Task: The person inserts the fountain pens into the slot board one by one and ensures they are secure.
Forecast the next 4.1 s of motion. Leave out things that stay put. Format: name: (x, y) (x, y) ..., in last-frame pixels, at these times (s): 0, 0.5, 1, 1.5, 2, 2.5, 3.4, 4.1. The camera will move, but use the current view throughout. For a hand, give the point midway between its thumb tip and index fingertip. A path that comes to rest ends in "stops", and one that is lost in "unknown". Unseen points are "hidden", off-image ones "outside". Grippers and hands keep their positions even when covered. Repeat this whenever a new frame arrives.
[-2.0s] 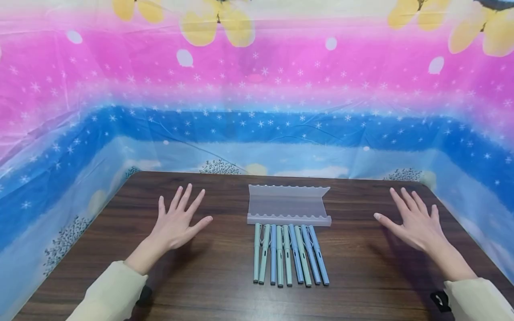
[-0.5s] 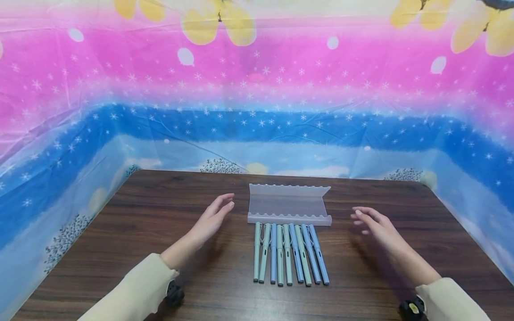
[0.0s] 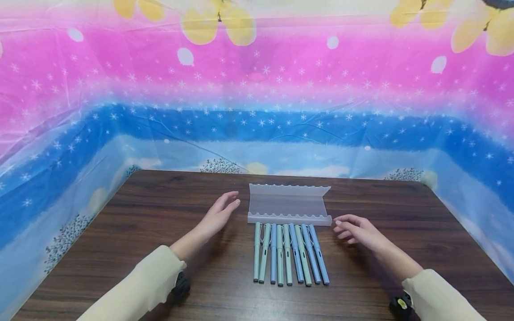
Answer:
blue fountain pen: (319, 255) (319, 255) (319, 255) (319, 255) (320, 254) (321, 255) (329, 256) (331, 250)
left hand: (235, 195) (236, 192) (241, 188) (244, 183) stops
right hand: (328, 218) (318, 222) (312, 224) (308, 227) (305, 227) (305, 228) (304, 230) (307, 222)

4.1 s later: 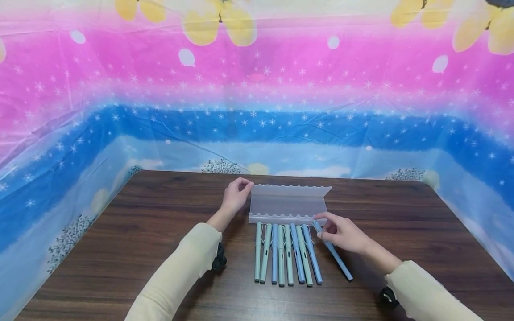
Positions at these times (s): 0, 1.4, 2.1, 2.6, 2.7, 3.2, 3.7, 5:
blue fountain pen: (333, 251) (335, 213) (333, 198) (330, 191) (330, 191) stops
right hand: (308, 223) (324, 188) (325, 174) (324, 171) (323, 171) (321, 175) stops

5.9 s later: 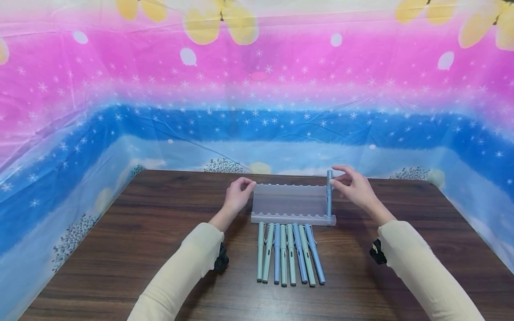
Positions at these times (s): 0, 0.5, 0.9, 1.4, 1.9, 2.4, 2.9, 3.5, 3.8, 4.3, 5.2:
blue fountain pen: (316, 254) (316, 254) (316, 254) (316, 254) (316, 254) (316, 254) (315, 255) (321, 255) (327, 256) stops
right hand: (323, 174) (331, 179) (334, 184) (327, 196) (316, 209) (308, 224) (304, 228) stops

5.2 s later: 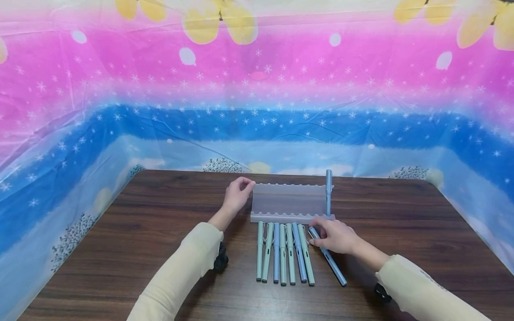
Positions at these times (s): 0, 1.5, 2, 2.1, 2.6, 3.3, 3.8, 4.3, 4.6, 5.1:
blue fountain pen: (328, 256) (328, 235) (329, 226) (329, 224) (328, 211) (327, 194) (325, 189) (322, 192) stops
right hand: (303, 230) (309, 204) (313, 196) (313, 195) (315, 183) (316, 168) (317, 165) (313, 172) stops

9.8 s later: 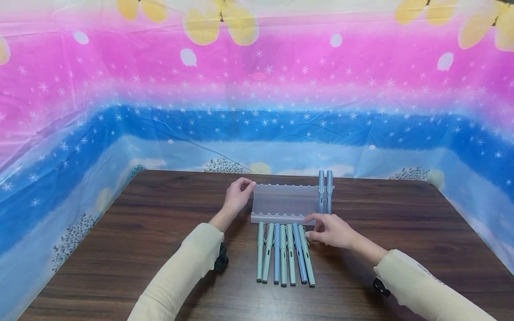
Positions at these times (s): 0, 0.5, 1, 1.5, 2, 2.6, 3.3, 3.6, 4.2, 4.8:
mint green fountain pen: (307, 256) (307, 256) (313, 256) (317, 258) (323, 258) (321, 254) (320, 240) (322, 231) (322, 212) (322, 196)
right hand: (298, 225) (295, 227) (298, 227) (297, 230) (297, 232) (297, 227) (299, 211) (303, 202) (306, 186) (310, 172)

